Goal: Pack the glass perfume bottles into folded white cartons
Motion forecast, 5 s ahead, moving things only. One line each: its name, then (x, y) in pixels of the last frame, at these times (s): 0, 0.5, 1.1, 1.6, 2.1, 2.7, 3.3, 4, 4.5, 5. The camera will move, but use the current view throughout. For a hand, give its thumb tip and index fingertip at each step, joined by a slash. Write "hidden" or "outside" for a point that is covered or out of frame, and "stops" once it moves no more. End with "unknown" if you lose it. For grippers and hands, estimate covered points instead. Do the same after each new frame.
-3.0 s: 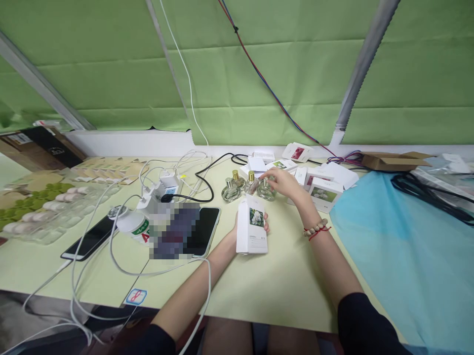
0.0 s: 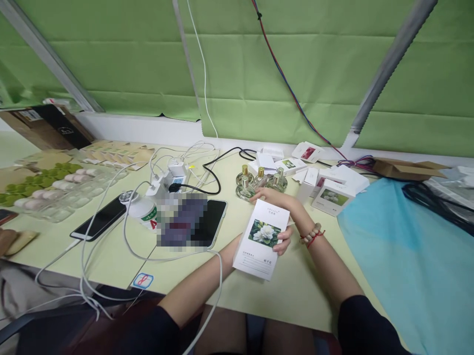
white carton with flower picture: (261, 240) (263, 241) (268, 245) (267, 250) (257, 227) (257, 221) (267, 204) (269, 210) stops
round glass perfume bottle: hidden (262, 193) (264, 197) (267, 202) (273, 203) (274, 200) (288, 165) (271, 190) (268, 192) (267, 194)
left hand: (282, 213)/(281, 232) (283, 223)/(280, 230) (290, 232)/(287, 241) (286, 239)/(288, 253) (257, 190)/(267, 206) (249, 194)/(255, 202) (263, 197)/(261, 189) (274, 202)/(258, 188) (267, 198)/(258, 190) (268, 199)/(260, 191)

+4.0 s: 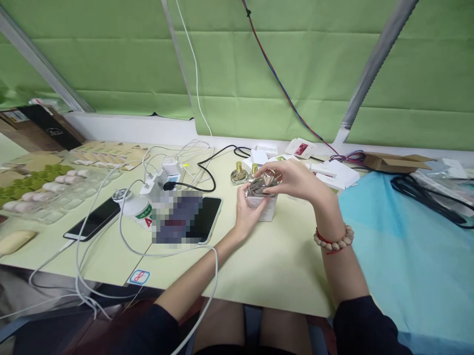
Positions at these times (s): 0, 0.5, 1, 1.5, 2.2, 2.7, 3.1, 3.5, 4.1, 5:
round glass perfume bottle: (262, 184) (260, 187) (259, 189) (259, 191) (255, 196) hidden hidden hidden hidden hidden
left hand: (267, 197)/(251, 184) (260, 194)/(251, 186) (261, 194)/(253, 187) (264, 196)/(254, 188) (267, 200)/(255, 189) (251, 194)/(249, 187) (252, 196)/(251, 188) (251, 195)/(255, 195) (253, 195)/(254, 189) (259, 196)/(259, 186)
right hand: (268, 189)/(258, 180) (265, 189)/(258, 180) (266, 189)/(258, 181) (265, 192)/(257, 183) (263, 198)/(254, 197) (272, 180)/(263, 183) (269, 193)/(264, 187) (278, 196)/(271, 189) (279, 192)/(274, 191) (273, 196)/(266, 197)

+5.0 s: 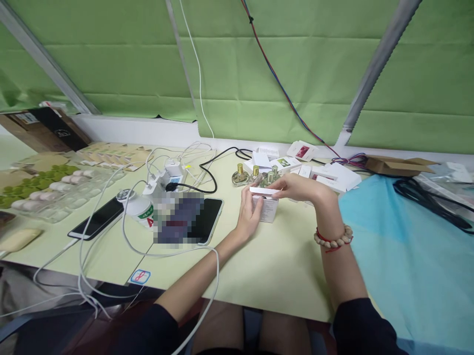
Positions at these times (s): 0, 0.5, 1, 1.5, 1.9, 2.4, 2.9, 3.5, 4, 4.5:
left hand: (260, 198)/(259, 188) (261, 201)/(265, 197) (264, 202)/(264, 198) (264, 201)/(264, 198) (266, 202)/(263, 198) (266, 202)/(261, 199) (268, 203)/(264, 199) (257, 194)/(256, 187) (254, 193)/(260, 196) (254, 191)/(267, 193)
right hand: (274, 197)/(266, 199) (271, 188)/(276, 200) (273, 193)/(266, 194) (273, 195)/(264, 194) (272, 198)/(262, 195) (272, 199)/(260, 196) (269, 202)/(259, 196) (270, 203)/(256, 194) (265, 212)/(264, 202) (263, 213)/(261, 194)

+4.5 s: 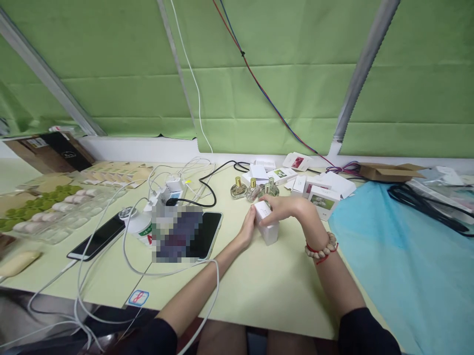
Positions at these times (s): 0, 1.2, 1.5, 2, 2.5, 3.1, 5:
white carton with flower picture: (267, 223) (247, 240) (260, 230) (286, 217) (283, 214) stops
left hand: (252, 203)/(266, 204) (257, 206)/(261, 212) (243, 205)/(250, 213) (244, 207)/(247, 203) (256, 213)/(258, 199) (260, 211)/(260, 199) (254, 204)/(248, 193)
right hand: (262, 225)/(260, 206) (262, 238)/(249, 233) (278, 225)/(271, 218) (301, 212)/(292, 199) (258, 225)/(248, 222) (261, 226)/(254, 224) (237, 171)/(240, 184)

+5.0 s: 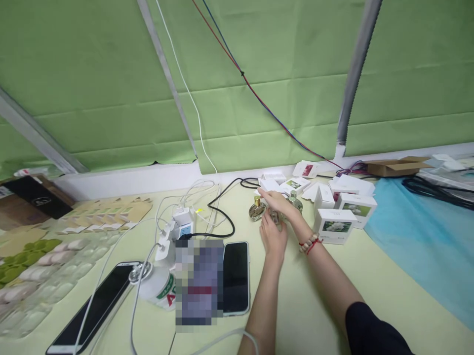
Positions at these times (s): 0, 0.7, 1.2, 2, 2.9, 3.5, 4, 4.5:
plain white folding carton: (270, 184) (268, 187) (267, 189) (282, 175) (274, 178) (281, 180) (288, 191) (277, 204)
left hand: (280, 221)/(269, 209) (279, 221)/(270, 208) (280, 220)/(270, 210) (302, 194)/(285, 163) (264, 154)/(275, 156) (299, 164)/(272, 136) (312, 171)/(277, 139) (282, 161)/(264, 138)

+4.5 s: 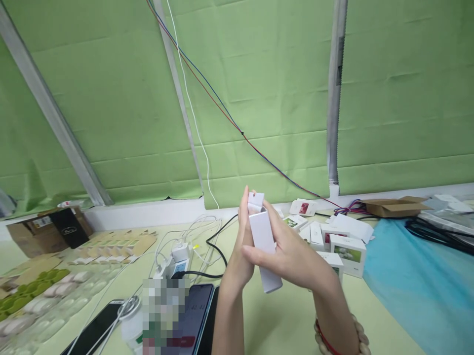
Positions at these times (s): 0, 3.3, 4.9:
plain white folding carton: (264, 245) (236, 216) (252, 212)
left hand: (254, 211)/(248, 190) (202, 219)/(211, 221) (226, 212)/(229, 213)

